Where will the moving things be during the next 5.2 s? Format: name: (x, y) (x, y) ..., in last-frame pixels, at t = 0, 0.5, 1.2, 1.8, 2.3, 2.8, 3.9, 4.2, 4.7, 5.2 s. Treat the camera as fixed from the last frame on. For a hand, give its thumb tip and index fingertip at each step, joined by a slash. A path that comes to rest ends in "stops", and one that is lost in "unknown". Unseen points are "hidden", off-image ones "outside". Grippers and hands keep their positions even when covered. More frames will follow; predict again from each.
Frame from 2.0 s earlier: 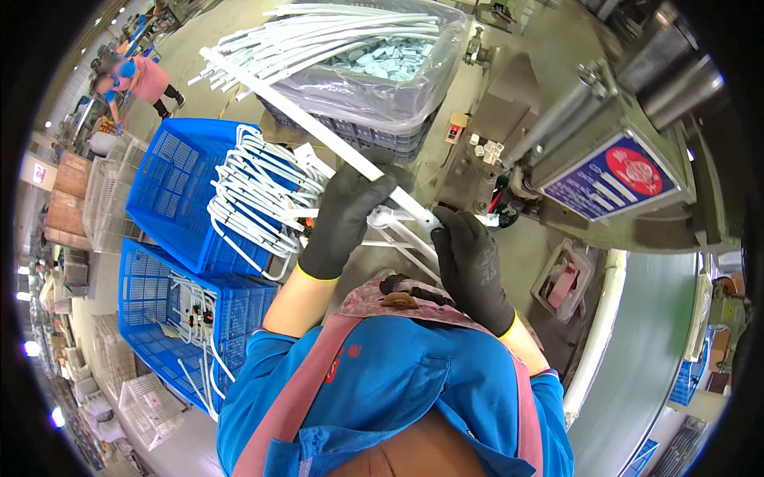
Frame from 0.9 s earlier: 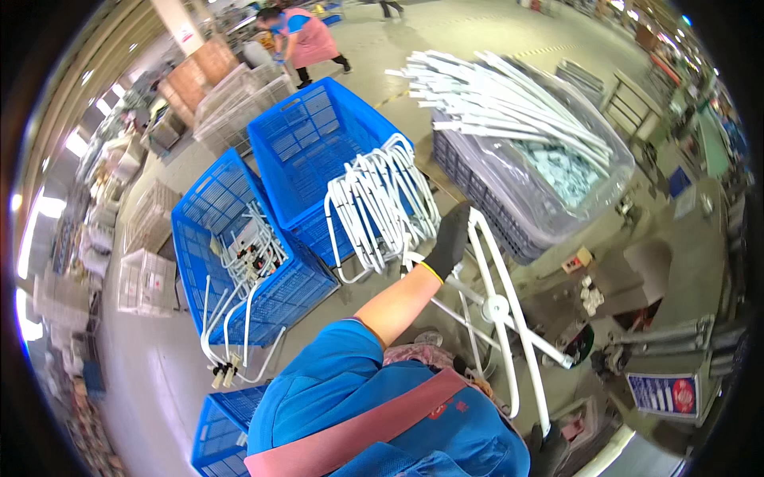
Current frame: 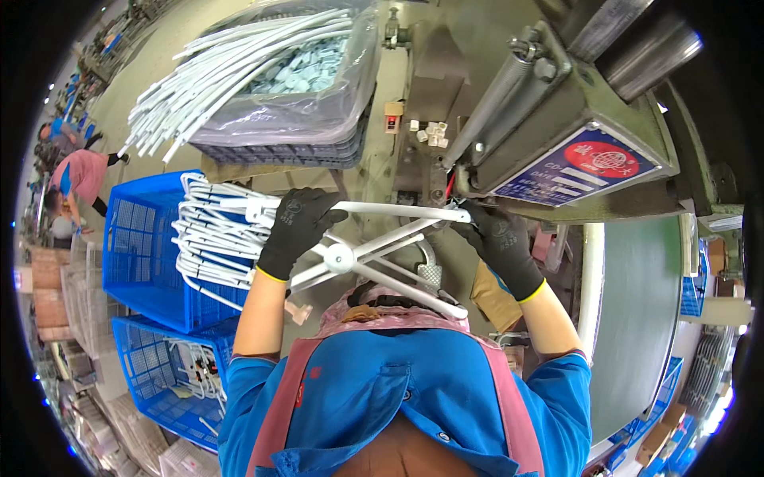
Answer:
white folding tube frame: (346, 256) (346, 253) (348, 257) (349, 257) (344, 248) (361, 231) (371, 242) (392, 244) (376, 237) (403, 271)
left hand: (341, 217)/(338, 200) (331, 221)/(328, 205) (334, 217)/(329, 205) (338, 218)/(335, 203) (337, 215)/(339, 197) (298, 249)/(319, 208) (334, 262)/(351, 213) (320, 213)/(319, 198) (283, 177)/(283, 172) (314, 99)/(321, 86)
right hand: (459, 228)/(463, 203) (453, 228)/(457, 200) (460, 224)/(449, 204) (454, 232)/(460, 200) (473, 246)/(476, 216) (462, 219)/(463, 208) (437, 255)/(430, 243) (512, 268)/(512, 246) (483, 307)/(488, 298) (468, 328)/(469, 317)

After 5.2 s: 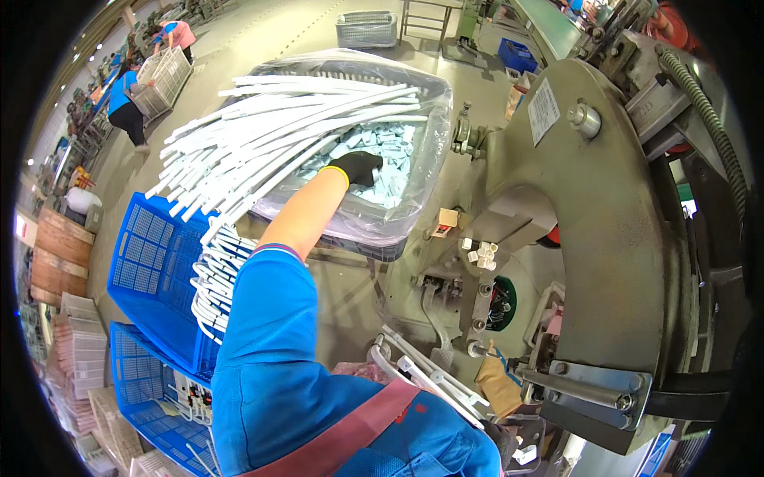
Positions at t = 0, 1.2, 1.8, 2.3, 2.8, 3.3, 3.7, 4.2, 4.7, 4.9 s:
white folding tube frame: (427, 374) (420, 382) (444, 390) (479, 380) (440, 357) (441, 347) (441, 348) (443, 345) (456, 332) (457, 337)
round pale plastic joint cover: hidden hidden (464, 345) (488, 347) (487, 340) (487, 340) (486, 346) (485, 343) stops
left hand: (366, 184)/(375, 168) (373, 176)/(371, 170) (461, 357)/(476, 325) (480, 357)/(497, 333) (371, 344)/(368, 342) (374, 333)/(372, 334) (378, 331)/(374, 331) (385, 326)/(376, 322) (439, 411)/(448, 401) (446, 403)/(453, 388)
right hand: (477, 433)/(480, 423) (456, 439)/(469, 427) (483, 418)/(484, 400) (512, 395)/(510, 374) (510, 358)/(504, 343) (507, 346)/(509, 334) (512, 351)/(513, 324) (525, 333)/(510, 317) (498, 360)/(512, 340) (496, 359)/(512, 346)

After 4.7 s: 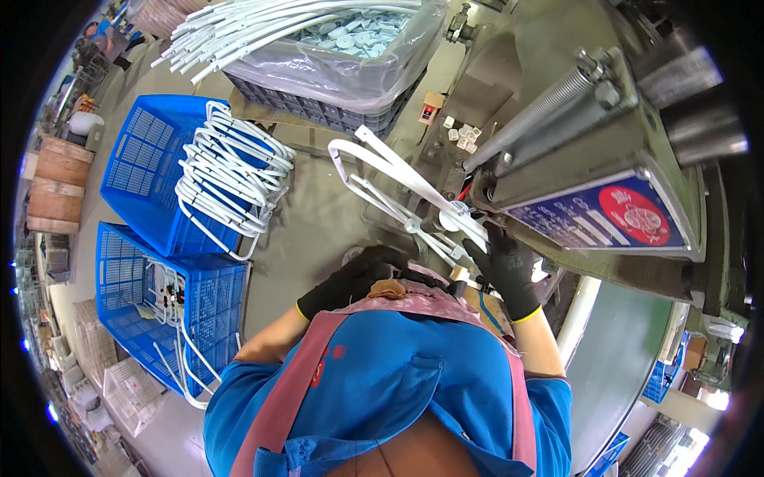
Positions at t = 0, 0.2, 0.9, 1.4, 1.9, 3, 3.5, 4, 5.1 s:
white folding tube frame: (424, 200) (424, 203) (455, 231) (457, 234) (431, 204) (431, 232) (466, 280) (463, 281) (452, 278)
round pale plastic joint cap: hidden (391, 271) (455, 208) (459, 219) (456, 217) (461, 269) (479, 335) stops
left hand: (390, 277)/(403, 270) (401, 275)/(412, 261) (460, 226)/(460, 191) (458, 236)/(474, 198) (379, 119)/(378, 127) (383, 139)/(392, 145) (466, 199)/(457, 204) (463, 203)/(457, 210) (238, 54)/(243, 47)
right hand: (468, 244)/(485, 221) (465, 239)/(484, 226) (460, 243)/(474, 225) (459, 244)/(481, 222) (468, 241)/(488, 238) (461, 293)/(481, 287) (462, 343)/(481, 336) (460, 342)/(477, 333) (469, 338)/(484, 329)

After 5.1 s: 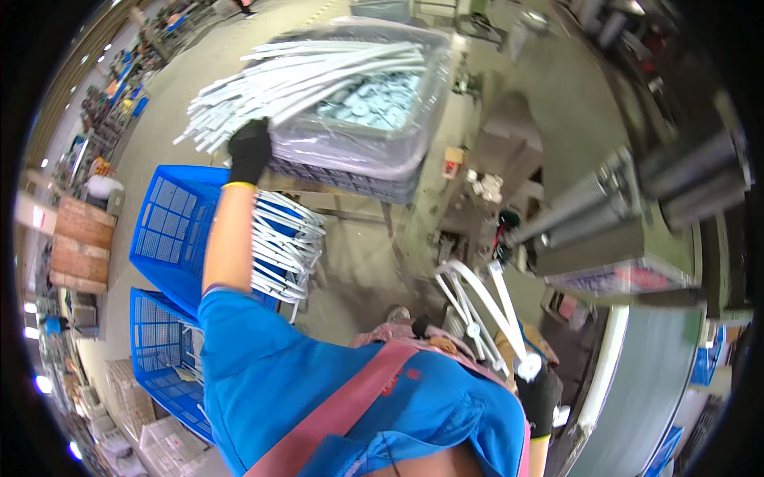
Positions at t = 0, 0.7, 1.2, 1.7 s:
white folding tube frame: (495, 322) (522, 323) (537, 324) (546, 326)
round pale plastic joint cap: (529, 366) (555, 341) (552, 332) (550, 324)
curved white tube: (322, 95) (375, 252) (513, 313) (579, 308)
left hand: (261, 131)/(264, 123) (326, 368)/(318, 376) (388, 357)/(385, 348) (472, 316)/(480, 299)
right hand: (517, 374)/(530, 363) (536, 354)/(563, 317) (575, 320)/(561, 326) (610, 331)/(604, 327)

